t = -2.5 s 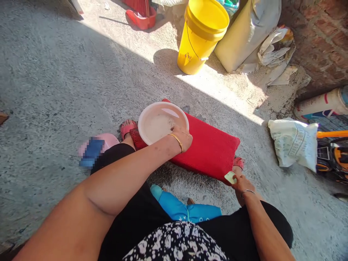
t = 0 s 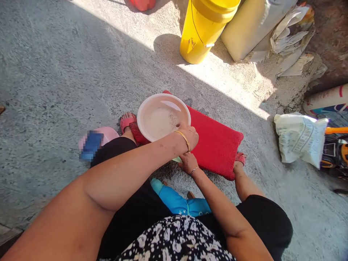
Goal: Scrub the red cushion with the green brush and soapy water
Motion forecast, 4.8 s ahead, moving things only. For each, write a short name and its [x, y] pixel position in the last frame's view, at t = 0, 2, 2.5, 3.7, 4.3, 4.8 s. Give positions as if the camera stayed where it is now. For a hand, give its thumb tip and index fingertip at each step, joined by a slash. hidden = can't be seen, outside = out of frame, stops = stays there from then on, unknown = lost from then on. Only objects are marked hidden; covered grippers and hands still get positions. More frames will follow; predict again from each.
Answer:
pale green scrub brush: [177, 159] [186, 154] [213, 162] [199, 150] [191, 142] [191, 140]
left hand: [191, 139]/[192, 139] [194, 139]/[192, 139] [186, 136]/[185, 137] [171, 161]/[176, 154] [171, 161]/[175, 148] [171, 158]/[175, 148]
right hand: [180, 163]/[177, 155] [190, 157]/[187, 150] [210, 168]/[214, 162] [198, 154]/[198, 150] [191, 145]/[192, 141] unknown

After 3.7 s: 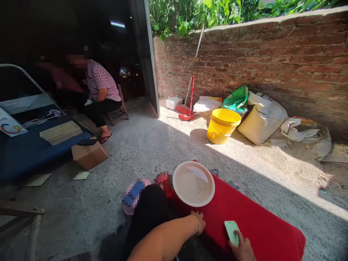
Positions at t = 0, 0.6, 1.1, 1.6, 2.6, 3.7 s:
pale green scrub brush: [233, 233] [221, 214] [220, 212] [220, 209] [237, 221] [279, 250]
left hand: [197, 234]/[203, 227] [196, 233]/[202, 219] [196, 229]/[201, 219] [196, 227]/[201, 219] [196, 226]/[201, 219] [199, 214]/[199, 216]
right hand: [232, 239]/[232, 233] [221, 219]/[222, 214] unknown

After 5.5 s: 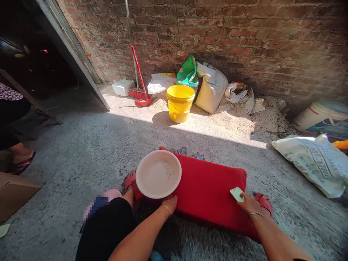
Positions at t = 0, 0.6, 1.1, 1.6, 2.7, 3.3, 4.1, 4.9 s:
pale green scrub brush: [238, 194] [197, 177] [225, 219] [221, 227] [197, 188] [203, 193] stops
left hand: [172, 202]/[175, 201] [172, 207]/[175, 201] [172, 223]/[177, 209] [175, 259]/[178, 245] [183, 256]/[187, 247] [189, 244]/[190, 238] [180, 241]/[184, 229] [189, 233]/[189, 229]
right hand: [239, 200]/[239, 195] [199, 184]/[197, 177] [239, 239]/[228, 224] [243, 253]/[227, 236] [202, 197]/[198, 184] [197, 190]/[195, 184] [178, 196]/[175, 186] [200, 250]/[198, 243]

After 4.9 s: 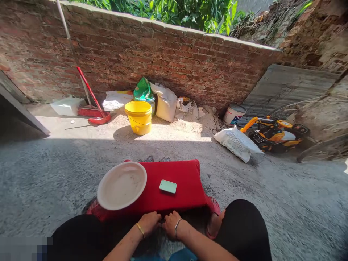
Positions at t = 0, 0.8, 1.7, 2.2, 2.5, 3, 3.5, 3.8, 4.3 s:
left hand: [155, 224]/[156, 223] [158, 231]/[162, 222] [160, 230]/[165, 222] [161, 204]/[162, 190] unknown

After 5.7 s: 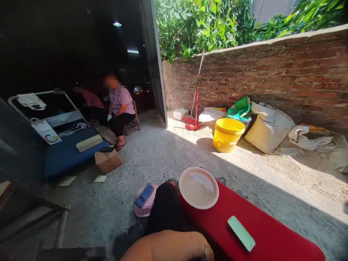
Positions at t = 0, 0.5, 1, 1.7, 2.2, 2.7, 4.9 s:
yellow plastic bucket: [228, 135] [228, 135] [228, 135] [229, 129] [229, 128] [231, 129] [244, 170]

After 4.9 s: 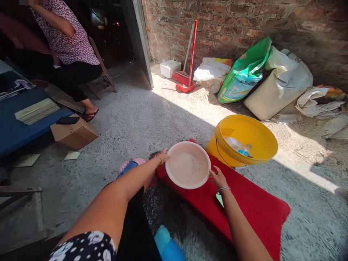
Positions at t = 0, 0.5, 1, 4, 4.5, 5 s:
pale green scrub brush: [220, 199] [220, 199] hidden [266, 182] [261, 155] [259, 137]
pale pink plastic basin: [188, 165] [189, 167] [158, 140] hidden [155, 140] [155, 140]
red cushion: [231, 202] [231, 202] [231, 202] [232, 171] [239, 154] [245, 141]
right hand: [209, 169]/[209, 167] [203, 161]/[203, 160] [175, 135]/[178, 133] outside/[345, 207] unknown

